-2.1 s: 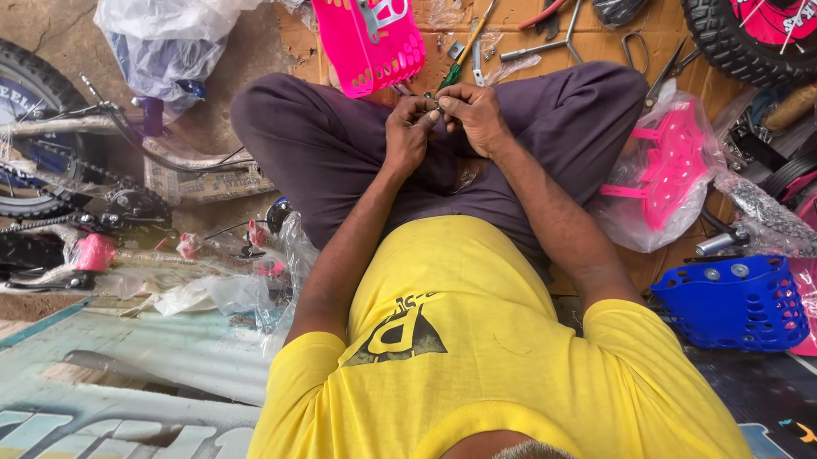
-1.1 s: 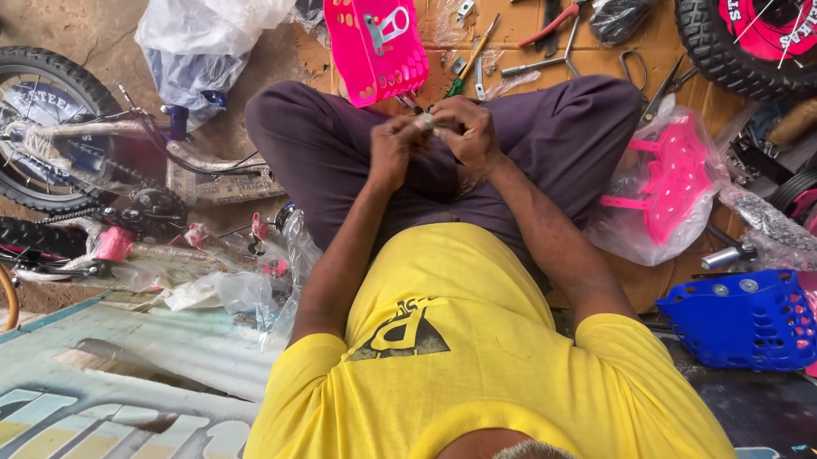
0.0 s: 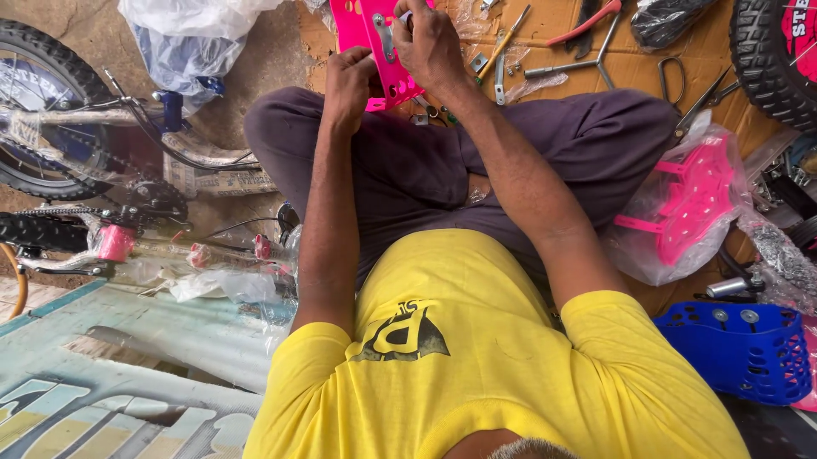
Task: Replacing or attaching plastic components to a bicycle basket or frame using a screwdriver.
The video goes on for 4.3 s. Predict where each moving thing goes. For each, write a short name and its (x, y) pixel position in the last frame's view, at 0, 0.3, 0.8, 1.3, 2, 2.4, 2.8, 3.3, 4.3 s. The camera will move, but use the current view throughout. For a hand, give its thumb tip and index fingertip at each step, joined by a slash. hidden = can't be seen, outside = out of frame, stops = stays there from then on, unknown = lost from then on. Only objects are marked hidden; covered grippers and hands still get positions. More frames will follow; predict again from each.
pink plastic basket with metal bracket: (380, 48) (397, 49) (394, 59) (395, 63) (401, 60) (405, 66) (389, 58) (376, 62) (401, 59)
small metal nut: (394, 59) (382, 38) (384, 35) hidden hidden hidden hidden hidden hidden
left hand: (379, 51)/(389, 57) (379, 34)/(387, 62) (382, 33)/(381, 64) (389, 40)/(397, 61) (398, 34)/(402, 61) (398, 32)/(404, 62) (399, 28)/(405, 57) (400, 30)/(404, 54) (384, 28)/(394, 59)
right hand: (394, 16)/(399, 12) (397, 20)/(402, 14) (399, 21)/(401, 18) (420, 36)/(421, 32) (435, 76)/(437, 64) (410, 62)/(414, 54) (413, 62)/(415, 59) (411, 56)/(418, 55) (399, 74)/(406, 59)

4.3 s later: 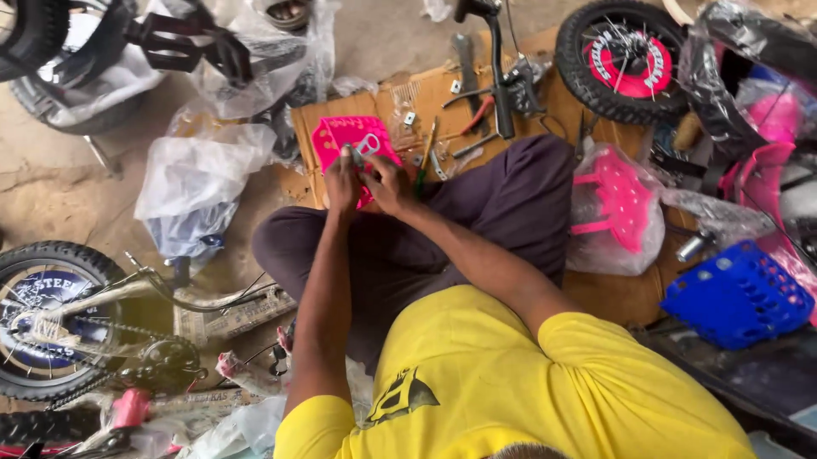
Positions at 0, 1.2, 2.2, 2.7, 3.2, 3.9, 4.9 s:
pink plastic basket with metal bracket: (355, 150) (366, 148) (368, 141) (315, 137) (354, 130) (422, 165) (422, 159)
small steel wrench: hidden hidden hidden (407, 171) (404, 193) (453, 183) (410, 204)
left hand: (346, 148)/(359, 167) (347, 148)/(362, 168) (353, 143)/(364, 168) (304, 143)/(319, 147) (349, 130)/(361, 141) (418, 161)/(416, 172) (415, 154)/(416, 166)
right hand: (363, 174)/(366, 163) (369, 165)/(370, 157) (366, 177)/(369, 157) (429, 187)/(428, 178) (412, 171)/(413, 166) (454, 190)/(448, 189) (415, 205)/(414, 213)

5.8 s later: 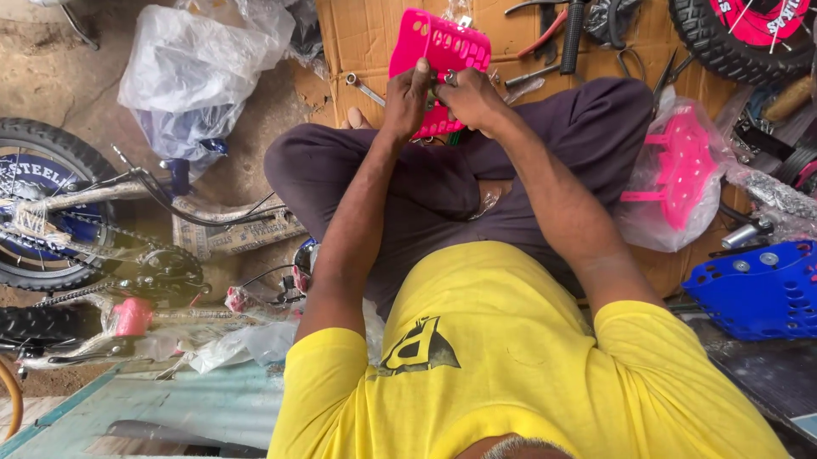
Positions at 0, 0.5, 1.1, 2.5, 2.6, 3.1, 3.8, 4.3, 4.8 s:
pink plastic basket with metal bracket: (439, 64) (430, 77) (425, 74) (430, 74) (430, 72) (435, 70) (435, 71) (424, 60) (423, 54)
small steel wrench: (444, 79) (439, 85) (458, 109) (439, 109) (434, 113) (444, 106) (445, 101) (442, 101) (419, 127)
left hand: (423, 63)/(433, 83) (411, 63)/(422, 88) (408, 49)/(415, 70) (425, 59)/(414, 90) (422, 59)/(412, 89) (420, 60)/(414, 89) (419, 54)/(413, 82) (414, 59)/(422, 78) (399, 56)/(402, 81)
right hand: (438, 89)/(444, 105) (425, 85)/(433, 104) (461, 121)/(452, 113) (442, 111)/(442, 122) (439, 114)/(436, 123) (452, 104)/(451, 102) (447, 100)/(448, 108) (447, 100)/(452, 109) (425, 124)/(419, 132)

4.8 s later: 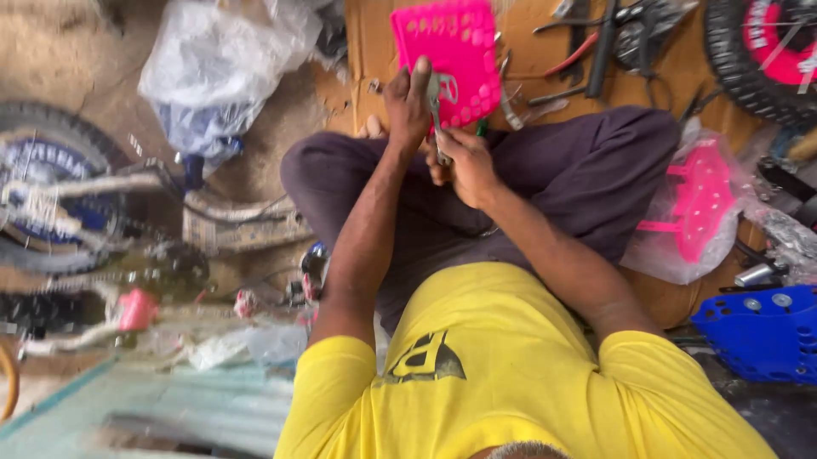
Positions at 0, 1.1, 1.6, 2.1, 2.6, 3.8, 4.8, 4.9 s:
pink plastic basket with metal bracket: (449, 61) (451, 64) (445, 71) (450, 61) (435, 67) (455, 67) (489, 131) (488, 138)
small steel wrench: (439, 134) (459, 104) (447, 110) (455, 96) (426, 119) (448, 118) (495, 118) (492, 122)
left hand: (426, 62)/(426, 86) (430, 66)/(422, 94) (422, 64)/(420, 87) (419, 71)/(421, 60) (401, 68)/(410, 83) (422, 65)/(421, 91) (476, 102)/(461, 130) (477, 104)/(458, 132)
right hand: (446, 131)/(440, 139) (462, 105)/(466, 111) (451, 111)/(456, 123) (457, 107)/(456, 113) (438, 131)/(434, 140) (450, 121)/(452, 133) (507, 109)/(508, 100) (501, 105)/(502, 96)

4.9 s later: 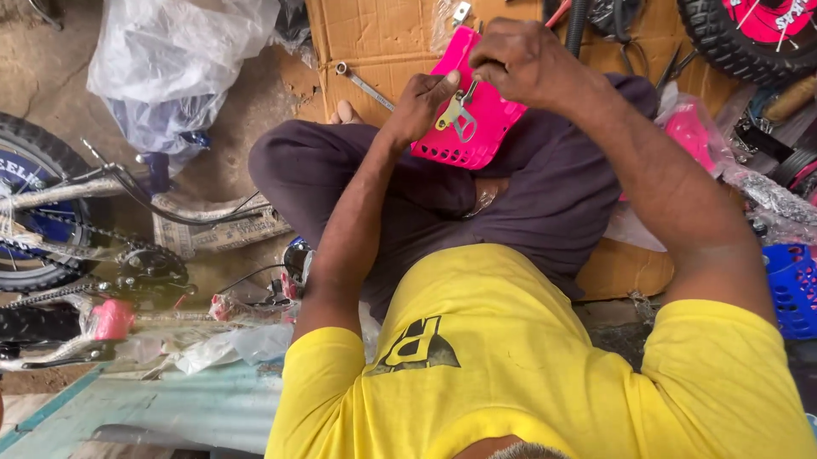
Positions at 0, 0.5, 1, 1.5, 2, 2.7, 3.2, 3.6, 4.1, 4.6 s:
pink plastic basket with metal bracket: (468, 108) (472, 108) (463, 106) (427, 96) (441, 121) (433, 126) (405, 115) (455, 131) (465, 131) (452, 147)
yellow screwdriver with green handle: (484, 36) (484, 36) (484, 36) (484, 36) (484, 36) (484, 36) (484, 36) (484, 36) (484, 36) (492, 18)
small steel wrench: (470, 89) (464, 79) (475, 87) (455, 107) (444, 99) (421, 101) (459, 54) (488, 18) (474, 42) (463, 63)
left hand: (454, 73)/(438, 105) (453, 68)/(434, 106) (449, 78)/(443, 96) (406, 76)/(413, 103) (418, 148)/(408, 126) (408, 122)/(417, 113) (383, 120)/(375, 107) (430, 131)/(420, 120) (438, 140)/(427, 117) (430, 153)/(413, 141)
right hand: (478, 71)/(479, 61) (470, 61)/(473, 52) (481, 89)/(490, 82) (449, 115)/(458, 73) (430, 112)/(436, 101) (438, 98)/(432, 87) outside (496, 6)/outside (450, 78)/(452, 61) (478, 49)/(482, 37)

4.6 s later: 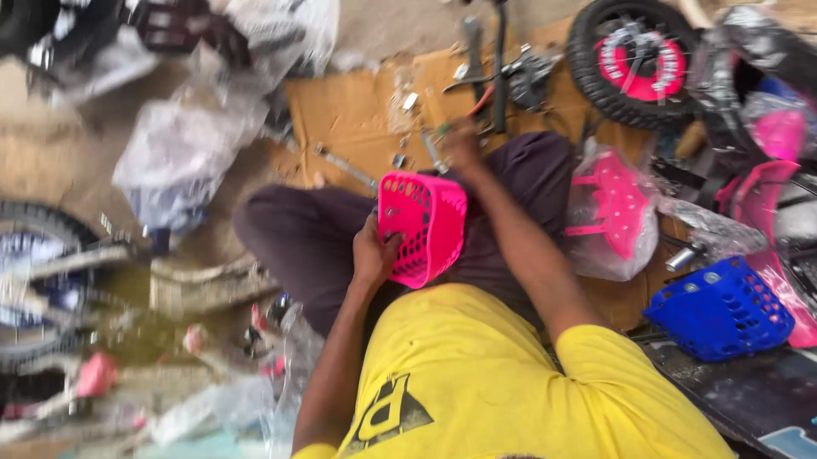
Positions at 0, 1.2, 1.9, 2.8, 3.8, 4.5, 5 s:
yellow screwdriver with green handle: (447, 128) (351, 265) (353, 276) (338, 275) (352, 269) stops
left hand: (401, 235)/(386, 225) (389, 249)/(375, 241) (386, 251)/(373, 245) (385, 252)/(374, 245) (385, 246)/(374, 242) stops
right hand: (443, 147)/(446, 137) (428, 287)/(406, 274) (425, 295)/(411, 283) (400, 291)/(393, 280) (413, 274)/(415, 258) stops

